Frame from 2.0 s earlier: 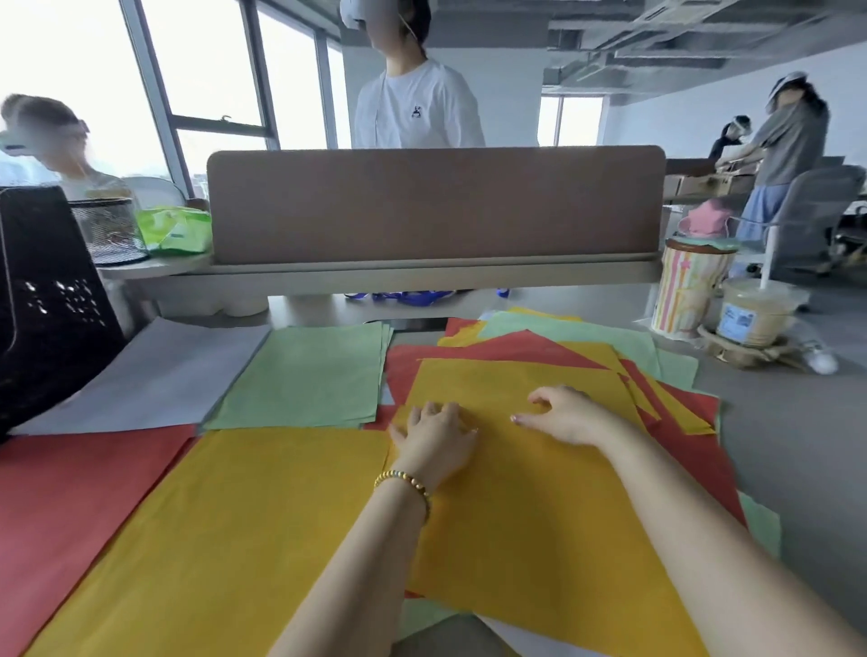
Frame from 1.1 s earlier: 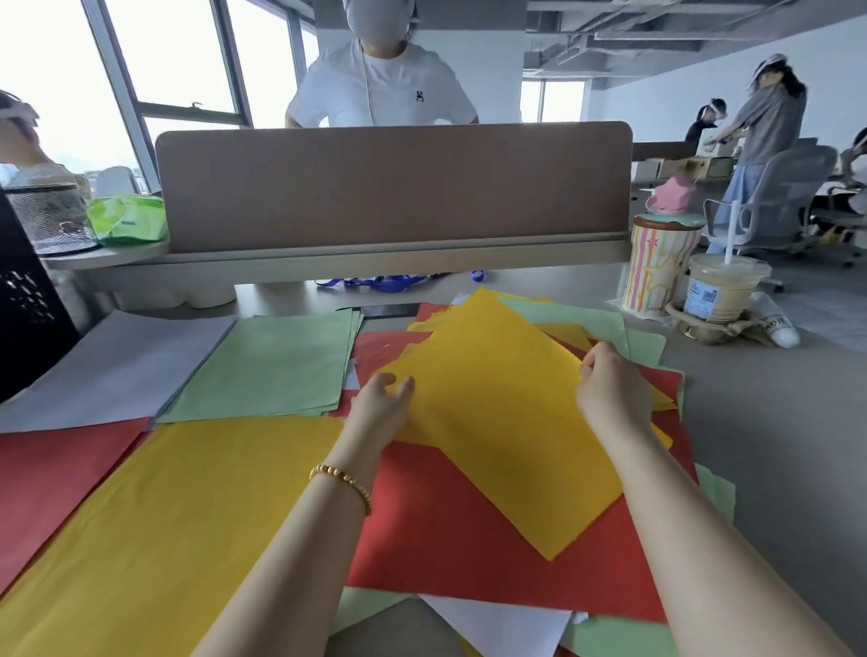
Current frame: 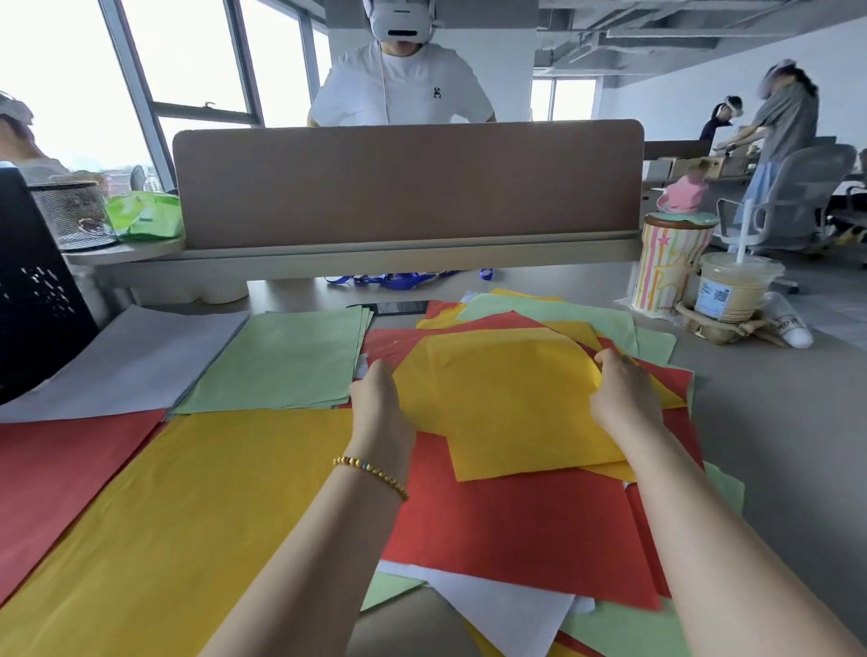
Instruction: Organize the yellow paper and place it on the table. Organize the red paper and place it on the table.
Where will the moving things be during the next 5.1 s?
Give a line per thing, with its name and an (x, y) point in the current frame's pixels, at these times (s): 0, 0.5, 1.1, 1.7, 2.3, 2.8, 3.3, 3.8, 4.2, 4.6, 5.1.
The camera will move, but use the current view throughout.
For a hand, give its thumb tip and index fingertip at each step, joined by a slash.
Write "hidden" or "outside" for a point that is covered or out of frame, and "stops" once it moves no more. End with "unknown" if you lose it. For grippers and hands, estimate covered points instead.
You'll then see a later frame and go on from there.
yellow paper sheets: (504, 402) (508, 415) (523, 420) (490, 426) (487, 422) (373, 402) (171, 560) (183, 499) stops
red paper sheets: (515, 508) (515, 508) (515, 508) (515, 508) (515, 508) (515, 508) (515, 508) (515, 508) (515, 508) (492, 456) (522, 402)
left hand: (391, 365)/(380, 370) (407, 373)/(399, 374) (427, 356)/(435, 376) (401, 379)/(404, 387) (422, 361)/(413, 327) (267, 360)/(290, 315) (87, 503)/(116, 495) (285, 449)/(273, 377) (451, 411)/(440, 386) (469, 414)/(449, 357) (423, 351)/(376, 346)
right hand: (609, 389)/(603, 356) (606, 392)/(591, 362) (598, 393)/(584, 364) (576, 342)/(578, 361) (553, 333)/(552, 367) (437, 327)/(421, 358) (287, 492)/(301, 500) (397, 421)/(398, 441) (515, 379)/(517, 369) (479, 399)/(502, 395) (585, 364)/(585, 367)

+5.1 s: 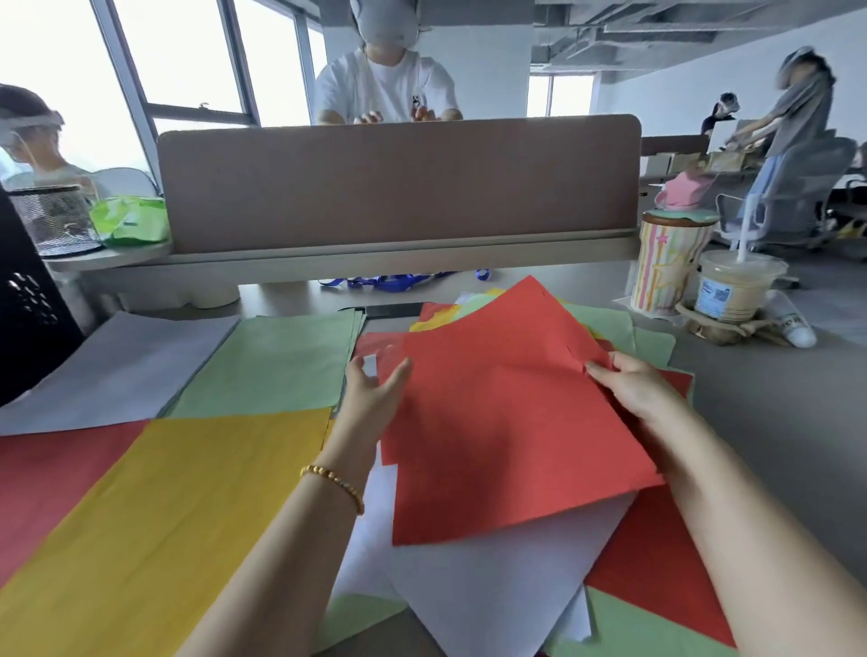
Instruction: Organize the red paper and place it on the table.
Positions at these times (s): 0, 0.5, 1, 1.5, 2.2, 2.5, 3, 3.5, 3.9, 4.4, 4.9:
red paper sheets: (508, 420) (485, 422) (502, 428) (521, 385) (399, 338) (359, 318) (344, 329) (346, 340) (328, 324) (424, 420) (419, 418)
left hand: (413, 358)/(366, 353) (408, 375)/(395, 374) (460, 430)/(420, 377) (420, 366)/(406, 367) (356, 377)/(352, 376) (339, 375)/(343, 361) (341, 389)/(345, 374) (349, 380)/(345, 376) (338, 378)/(337, 368) (370, 407)/(379, 409) (371, 408)/(377, 401)
right hand: (581, 368)/(581, 372) (517, 395)/(517, 384) (522, 382)/(540, 369) (546, 362)/(535, 351) (462, 445)/(471, 404) (530, 405)/(506, 377) (434, 431)/(456, 400) (415, 430)/(448, 415) (494, 371)/(489, 372) (503, 372)/(462, 359) (485, 380)/(484, 361)

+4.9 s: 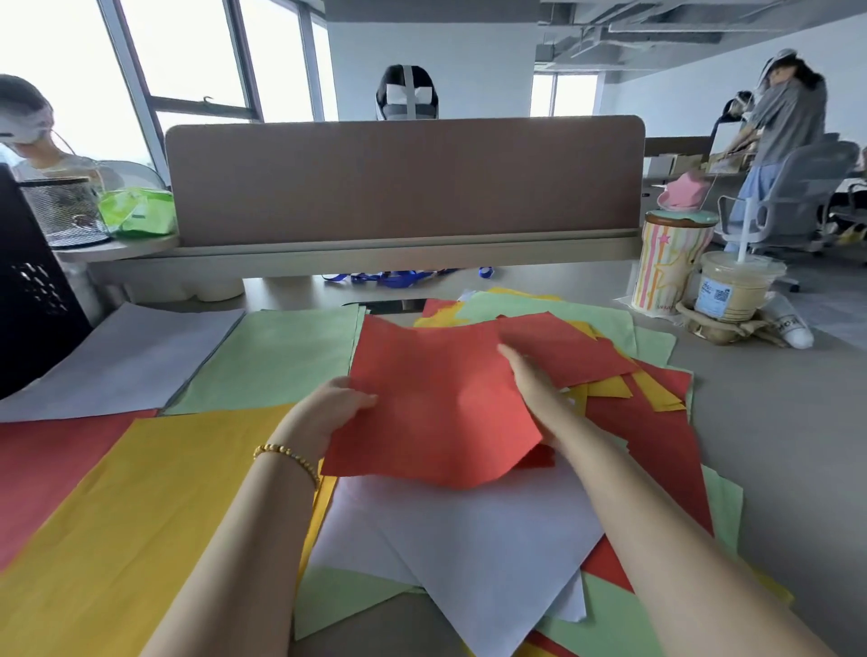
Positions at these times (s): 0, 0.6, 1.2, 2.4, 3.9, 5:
red paper sheets: (433, 402) (394, 352) (445, 420) (457, 423) (113, 451) (25, 502)
left hand: (377, 400)/(383, 393) (351, 363)/(353, 369) (384, 402)/(385, 408) (391, 390)/(405, 378) outside (224, 456)/(217, 424)
right hand: (489, 375)/(488, 356) (459, 408)/(454, 373) (547, 339)/(539, 342) (509, 387)/(505, 382) (103, 491)/(131, 439) (291, 434)/(317, 429)

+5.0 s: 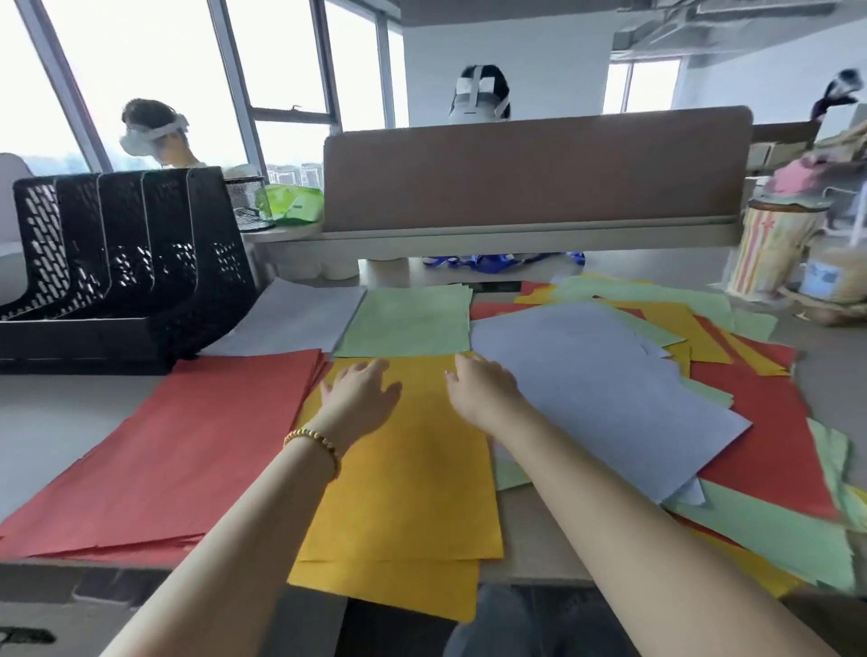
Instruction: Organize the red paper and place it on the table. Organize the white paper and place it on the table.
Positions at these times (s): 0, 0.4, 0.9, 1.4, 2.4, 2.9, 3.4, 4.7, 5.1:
white paper sheets: (610, 393) (610, 393) (648, 391) (658, 346) (703, 291) (694, 286) (685, 282) (690, 329) (675, 313)
left hand: (398, 381)/(384, 361) (560, 368)/(547, 355) (583, 371)/(577, 348) (561, 372)/(544, 348) (551, 348)/(551, 340) unknown
right hand: (449, 367)/(460, 369) (616, 356)/(625, 360) (612, 356)/(624, 354) (688, 335)/(697, 330) (741, 346)/(737, 332) unknown

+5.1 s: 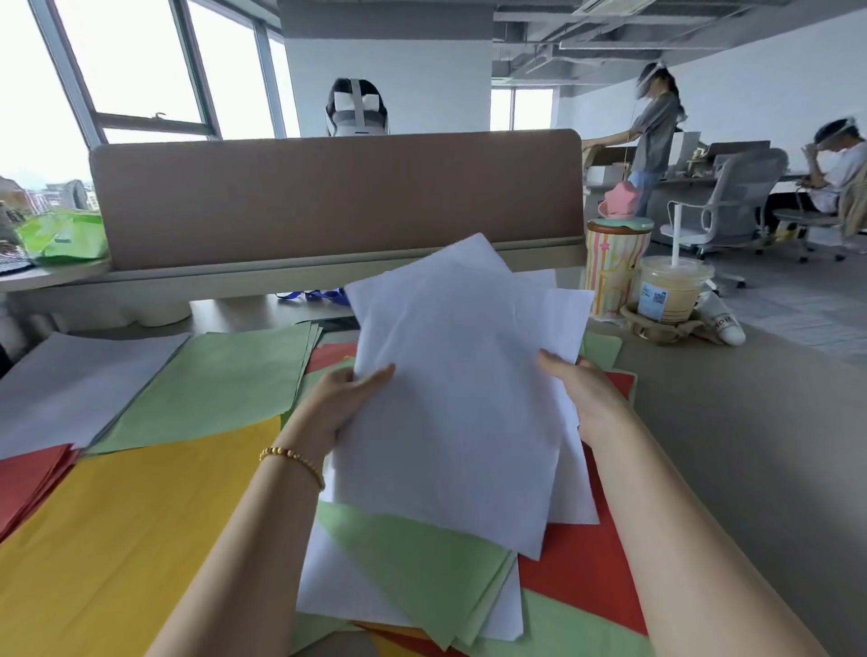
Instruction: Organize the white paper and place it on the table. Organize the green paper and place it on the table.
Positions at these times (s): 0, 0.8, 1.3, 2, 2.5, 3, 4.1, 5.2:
white paper sheets: (461, 393) (462, 412) (441, 316) (422, 304) (422, 303) (347, 334) (60, 373) (44, 402)
left hand: (394, 372)/(391, 379) (389, 403)/(394, 401) (373, 323)/(382, 318) (326, 239)/(318, 231) (346, 305)/(357, 318) (270, 369)/(270, 364) outside (210, 390)/(223, 379)
right hand: (536, 351)/(534, 352) (544, 350)/(548, 379) (515, 315)/(510, 332) (542, 240)/(572, 221) (535, 310)/(534, 306) (430, 352)/(427, 375) (118, 401)/(125, 388) (314, 375)/(307, 377)

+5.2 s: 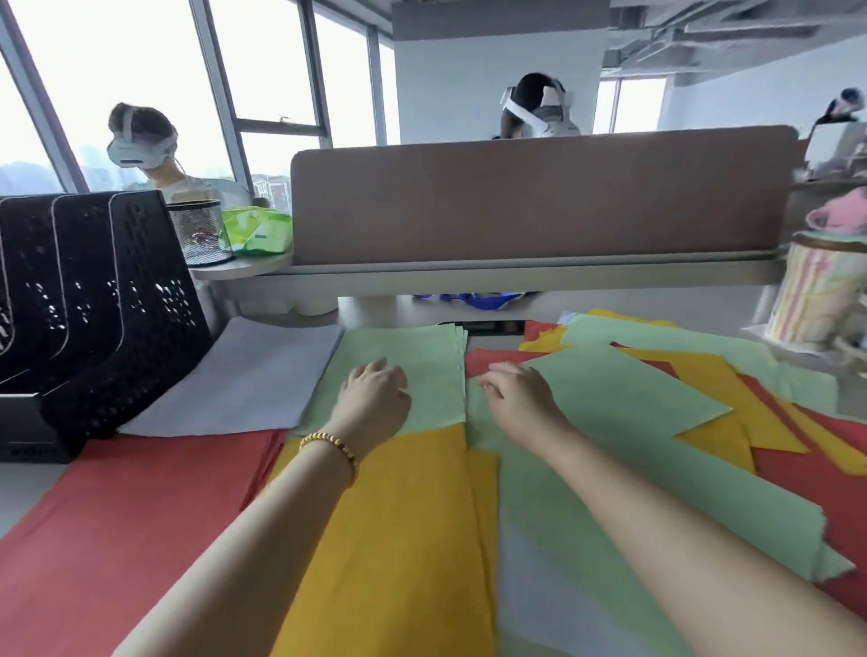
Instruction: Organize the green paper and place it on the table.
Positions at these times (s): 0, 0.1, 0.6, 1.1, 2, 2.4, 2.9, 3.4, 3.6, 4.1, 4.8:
green paper sheets: (637, 467) (637, 467) (651, 520) (667, 500) (655, 422) (638, 423) (663, 430) (657, 503) (648, 470) (668, 377) (661, 310)
left hand: (399, 389)/(403, 378) (460, 401)/(468, 399) (639, 464)/(593, 409) (641, 442)/(619, 402) (550, 419)/(553, 436) (591, 445)/(605, 422) (614, 451)/(629, 427) (539, 414)/(540, 443) (573, 406)/(559, 443) (563, 394)/(582, 382) (575, 369)/(573, 354)
right hand: (492, 384)/(479, 384) (564, 395)/(550, 393) (663, 440)/(719, 444) (711, 439)/(707, 433) (752, 431)/(734, 430) (716, 425)/(690, 423) (730, 408)/(706, 407) (712, 444)/(694, 454) (731, 403)/(716, 429) (758, 360)/(743, 372) (757, 357)/(784, 331)

